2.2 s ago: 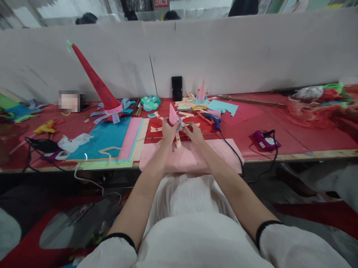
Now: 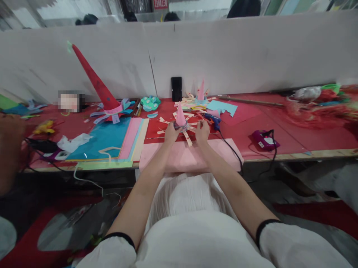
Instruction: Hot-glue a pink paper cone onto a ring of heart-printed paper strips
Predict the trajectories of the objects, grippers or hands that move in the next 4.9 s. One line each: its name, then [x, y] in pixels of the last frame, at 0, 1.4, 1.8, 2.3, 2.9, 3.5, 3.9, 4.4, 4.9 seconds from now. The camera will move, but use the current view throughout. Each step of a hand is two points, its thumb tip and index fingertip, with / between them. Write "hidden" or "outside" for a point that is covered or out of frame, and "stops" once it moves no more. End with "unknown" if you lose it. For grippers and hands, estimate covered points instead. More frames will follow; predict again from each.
left hand: [181, 128]/[176, 121] [172, 126]/[173, 123] [175, 127]/[175, 124] [179, 124]/[176, 123] [181, 129]/[178, 122] [182, 129]/[177, 121] [181, 129]/[177, 120] [183, 129]/[174, 120] [165, 121]/[169, 117]

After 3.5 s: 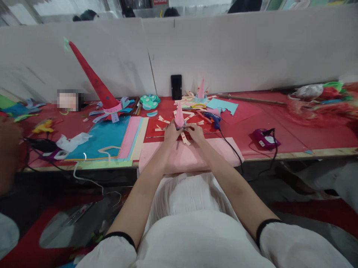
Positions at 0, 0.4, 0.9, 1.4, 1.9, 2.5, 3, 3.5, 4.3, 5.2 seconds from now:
left hand: [182, 128]/[177, 120] [181, 128]/[177, 119] [183, 128]/[174, 118] [165, 119]/[168, 116] [171, 122]/[172, 121] [169, 118]/[174, 117] [174, 121]/[176, 125] [171, 121]/[173, 122] [174, 123]/[173, 117] [182, 127]/[172, 115]
right hand: [189, 128]/[184, 127] [188, 129]/[184, 128] [191, 128]/[186, 127] [195, 127]/[192, 124] [188, 128]/[187, 125] [192, 123]/[191, 122] [198, 121]/[194, 124] [192, 121]/[189, 127] [186, 127]/[186, 133] [188, 126]/[185, 126]

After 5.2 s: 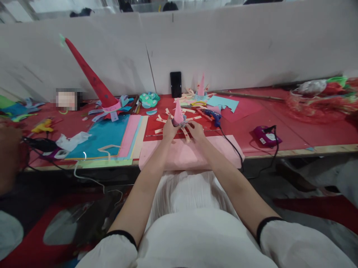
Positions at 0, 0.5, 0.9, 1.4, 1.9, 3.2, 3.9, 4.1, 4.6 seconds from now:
left hand: [181, 126]/[171, 114] [179, 127]/[173, 116] [177, 126]/[174, 118] [176, 127]/[175, 120] [175, 126]/[174, 119] [173, 125]/[172, 120] [168, 120]/[171, 117] [168, 124]/[174, 120] [172, 125]/[174, 124]

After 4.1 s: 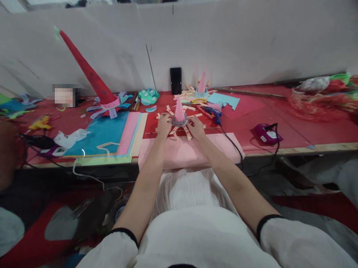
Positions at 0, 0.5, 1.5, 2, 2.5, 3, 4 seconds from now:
left hand: [167, 122]/[174, 118] [172, 123]/[174, 121] [178, 125]/[178, 122] [180, 126]/[178, 127] [179, 124]/[180, 126] stops

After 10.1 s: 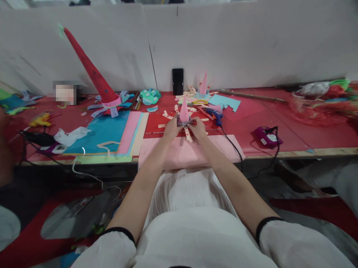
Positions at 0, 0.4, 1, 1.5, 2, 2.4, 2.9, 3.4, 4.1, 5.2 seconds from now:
right hand: [189, 124]/[190, 122] [188, 125]/[190, 116] [188, 123]/[190, 118] [195, 119]/[192, 119] [196, 119]/[192, 118] [192, 129]/[189, 125] [186, 126]/[184, 126] [183, 122]/[185, 127] [184, 125]/[185, 129] [189, 134]/[185, 130]

